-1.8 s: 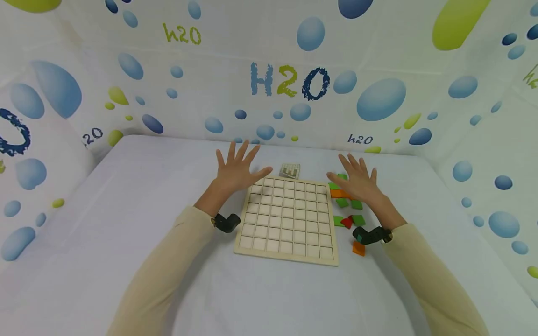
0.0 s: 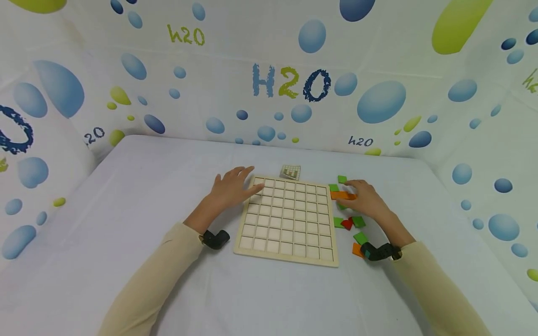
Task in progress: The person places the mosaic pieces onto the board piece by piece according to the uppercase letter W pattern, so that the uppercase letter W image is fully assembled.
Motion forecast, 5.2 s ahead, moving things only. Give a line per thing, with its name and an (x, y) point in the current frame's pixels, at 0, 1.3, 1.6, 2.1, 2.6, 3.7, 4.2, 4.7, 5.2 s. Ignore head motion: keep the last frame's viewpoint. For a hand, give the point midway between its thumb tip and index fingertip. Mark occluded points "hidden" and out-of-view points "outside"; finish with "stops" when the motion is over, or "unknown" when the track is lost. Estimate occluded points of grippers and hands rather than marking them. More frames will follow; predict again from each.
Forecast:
green square mosaic tile: (342, 205) (342, 205) (344, 205) (345, 207) (345, 208) (340, 208) (333, 210) (327, 211) (321, 209)
left hand: (251, 175) (249, 189) stops
right hand: (335, 192) (335, 205) (337, 206) (338, 208) (339, 209) (334, 210) (327, 212) (321, 212) (315, 210)

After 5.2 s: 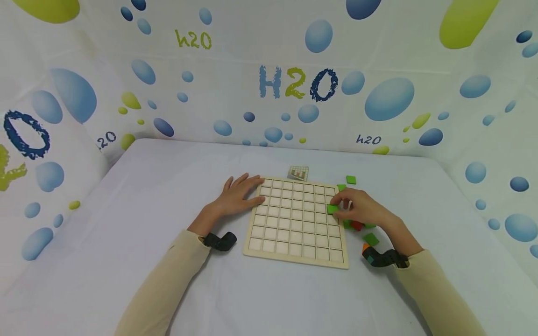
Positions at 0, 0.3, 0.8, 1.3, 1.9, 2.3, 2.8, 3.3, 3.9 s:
green square mosaic tile: (332, 209) (329, 208) (326, 206) (323, 205) stops
right hand: (326, 210) (323, 209) (319, 207) (316, 207) (314, 206) (315, 206) (317, 206) (320, 204) (327, 199)

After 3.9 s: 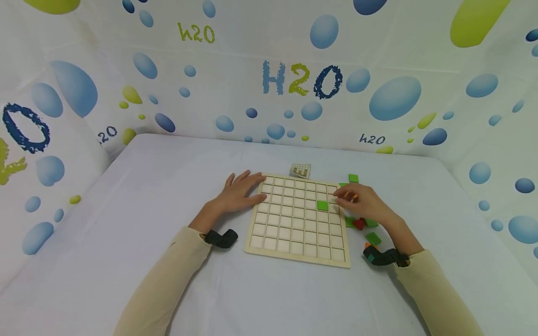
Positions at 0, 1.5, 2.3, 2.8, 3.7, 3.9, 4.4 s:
orange square mosaic tile: hidden (348, 195) (348, 200) (348, 196) (343, 199) (342, 200) (337, 203)

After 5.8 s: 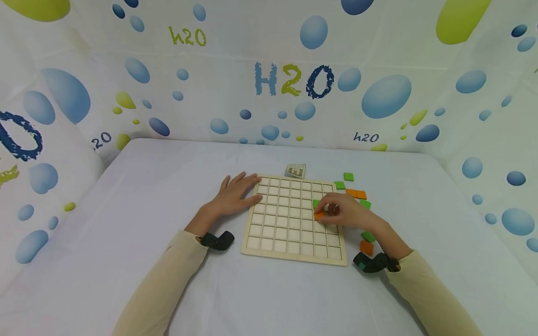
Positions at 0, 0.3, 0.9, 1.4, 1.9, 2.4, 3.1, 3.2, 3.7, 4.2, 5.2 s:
right hand: (310, 217) (310, 217) (311, 219) (312, 219) (318, 214) (325, 209) (333, 215) (334, 216) (337, 219) (338, 220) (332, 222)

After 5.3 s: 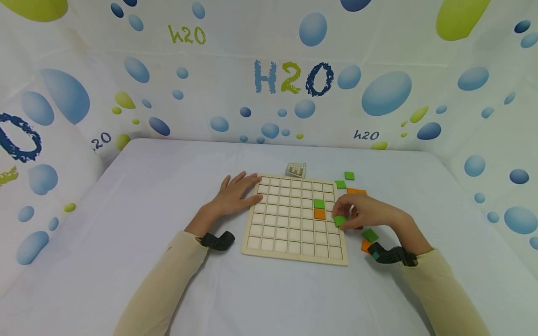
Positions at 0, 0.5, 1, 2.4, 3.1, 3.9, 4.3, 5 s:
green square mosaic tile: (340, 220) (335, 223) (330, 224) (321, 225) stops
right hand: (331, 223) (326, 225) (322, 226) (312, 226) (310, 227) (318, 224) (326, 225) (340, 221)

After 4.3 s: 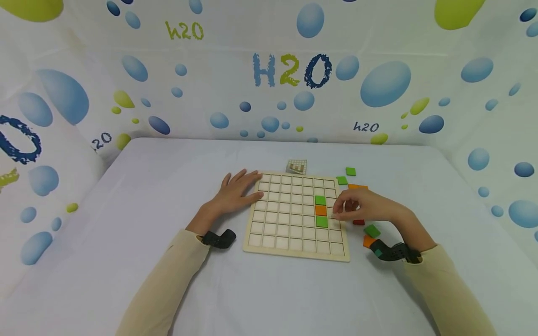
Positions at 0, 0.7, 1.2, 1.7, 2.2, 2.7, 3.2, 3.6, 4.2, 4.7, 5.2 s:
red mosaic tile: (359, 222) (359, 214) (360, 208) (355, 203) (356, 205) (353, 203) (349, 205) (346, 207) (338, 209) (333, 212) (330, 216)
right hand: (329, 216) (343, 212) (350, 211) (345, 207) (347, 208) (344, 207) (341, 208) (338, 210) (329, 214) (324, 217) (321, 221)

